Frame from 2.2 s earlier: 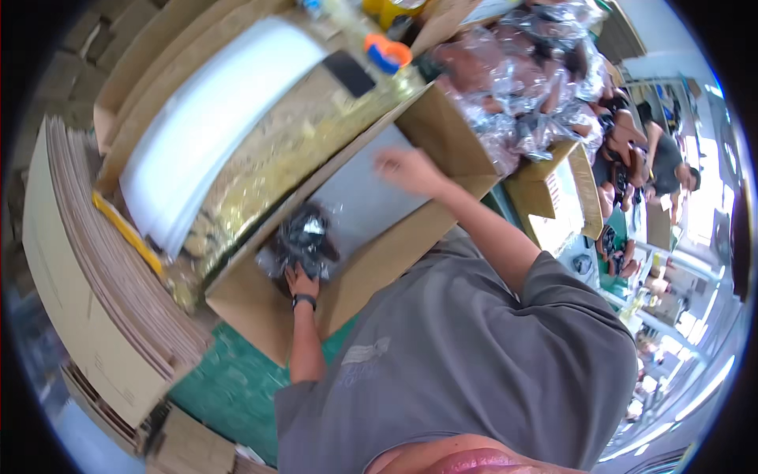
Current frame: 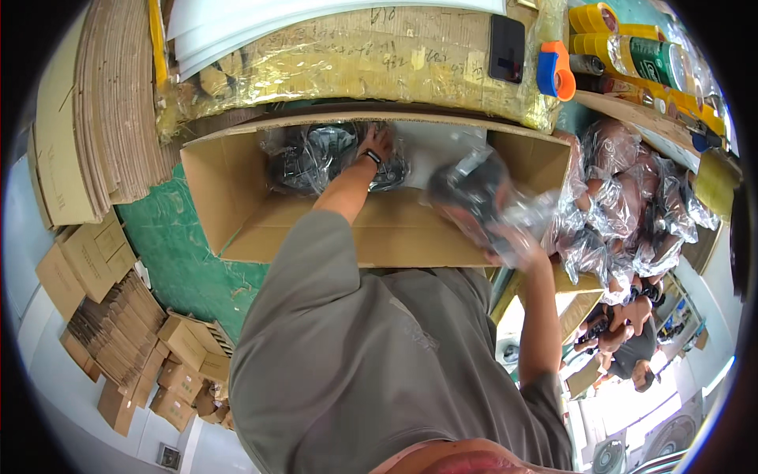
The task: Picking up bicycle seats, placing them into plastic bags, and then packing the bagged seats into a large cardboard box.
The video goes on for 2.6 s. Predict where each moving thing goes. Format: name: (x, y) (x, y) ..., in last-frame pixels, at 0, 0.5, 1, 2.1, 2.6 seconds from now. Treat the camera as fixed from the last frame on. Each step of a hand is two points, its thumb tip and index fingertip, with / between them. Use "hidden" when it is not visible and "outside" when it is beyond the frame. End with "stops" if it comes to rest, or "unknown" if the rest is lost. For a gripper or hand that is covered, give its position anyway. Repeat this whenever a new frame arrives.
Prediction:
bagged bicycle seat: (476, 198) (429, 148) stops
bagged bicycle seat: hidden (558, 233) (554, 203) (477, 158) (477, 158)
left hand: (381, 160)/(386, 154) (376, 222)/(380, 196) (483, 244)/(491, 216) (387, 267)/(392, 241) (543, 261)/(547, 226)
right hand: (486, 239)/(484, 230) (478, 208)/(477, 196) (545, 214)/(559, 205) (562, 168)/(572, 154) (558, 196)/(570, 188)

